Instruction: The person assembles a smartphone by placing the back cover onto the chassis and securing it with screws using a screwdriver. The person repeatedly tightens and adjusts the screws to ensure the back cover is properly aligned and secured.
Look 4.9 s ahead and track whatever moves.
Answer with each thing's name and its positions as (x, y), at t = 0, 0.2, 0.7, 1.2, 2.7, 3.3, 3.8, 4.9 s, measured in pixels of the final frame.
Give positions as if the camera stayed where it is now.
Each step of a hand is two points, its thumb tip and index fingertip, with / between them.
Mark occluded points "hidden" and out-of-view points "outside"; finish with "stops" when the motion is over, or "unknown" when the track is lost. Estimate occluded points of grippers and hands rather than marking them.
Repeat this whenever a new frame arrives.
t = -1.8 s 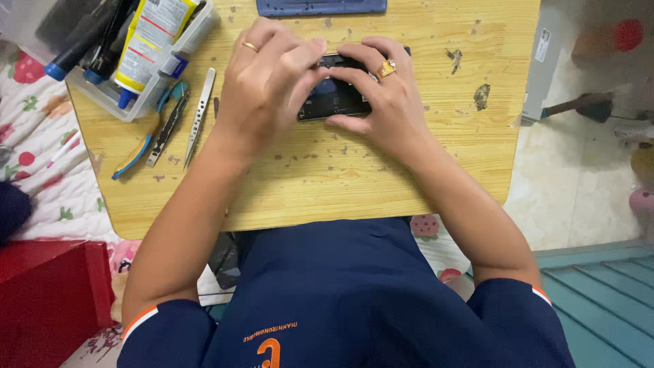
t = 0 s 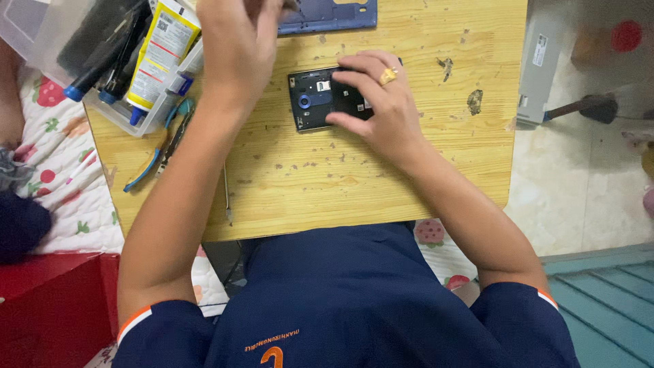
bronze precision screwdriver: (286, 5) (294, 40) (305, 63) (305, 62) (304, 65) (299, 66) (324, 84) hidden
left hand: outside/(282, 4) (303, 38)/(277, 14) (313, 59)/(288, 36) (316, 60)/(288, 37) (316, 65)/(290, 37) (314, 79)/(286, 49) (328, 96)/(313, 77) (348, 95)/(358, 86)
right hand: (324, 114)/(337, 76) (337, 90)/(349, 68) (339, 87)/(349, 93) (340, 87)/(349, 93) (340, 88)/(347, 92) (328, 129)/(344, 58) (331, 127)/(344, 61) (331, 119)/(337, 86)

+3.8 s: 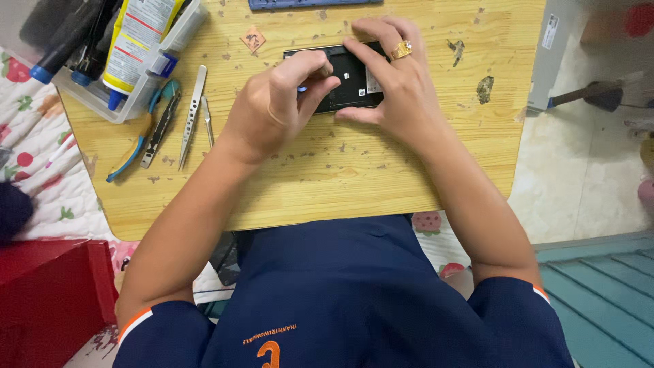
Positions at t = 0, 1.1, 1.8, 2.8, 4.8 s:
bronze precision screwdriver: (325, 68) hidden hidden (337, 71) (297, 10)
left hand: (329, 82)/(313, 61) (352, 83)/(365, 73) (343, 79)/(349, 65) (333, 75)/(342, 59) outside
right hand: (330, 115)/(347, 42) (330, 107)/(338, 71) (330, 110)/(338, 67) (329, 111)/(338, 71) (335, 86)/(347, 47)

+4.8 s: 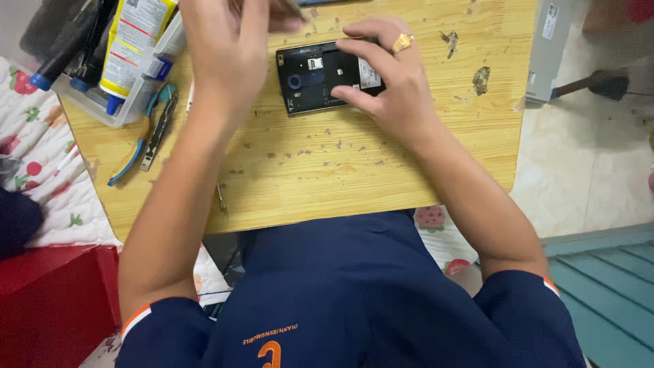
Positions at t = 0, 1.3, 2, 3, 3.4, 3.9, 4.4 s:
bronze precision screwdriver: (286, 8) (319, 60) (321, 63) hidden hidden hidden hidden
left hand: outside (326, 72)/(312, 43) (328, 72)/(319, 42) (338, 68)/(348, 63) (335, 74)/(338, 56) (340, 78)/(342, 63) (331, 74)/(341, 68)
right hand: (329, 84)/(339, 44) (340, 71)/(338, 71) (339, 71)/(338, 73) (342, 65)/(346, 74) (337, 72)/(338, 72) stops

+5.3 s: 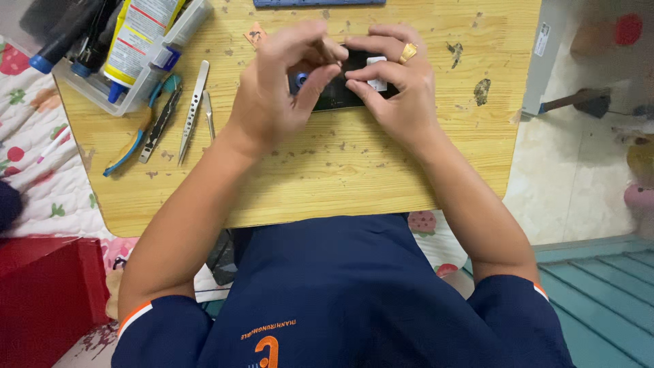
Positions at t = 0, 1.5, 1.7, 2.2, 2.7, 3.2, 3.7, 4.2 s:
black smartphone chassis: (342, 79) (341, 77) (341, 76) (345, 64) stops
bronze precision screwdriver: (329, 52) (341, 68) (330, 58) (280, 80) (289, 81) hidden hidden hidden
left hand: (332, 69)/(317, 31) (340, 81)/(331, 51) (334, 76)/(321, 38) (285, 90)/(264, 75) (292, 89)/(274, 76) (297, 81)/(302, 75) (293, 74)/(301, 73) (301, 86)/(307, 71)
right hand: (345, 77)/(350, 82) (340, 80)/(356, 92) (330, 102)/(346, 45) (341, 100)/(361, 36) stops

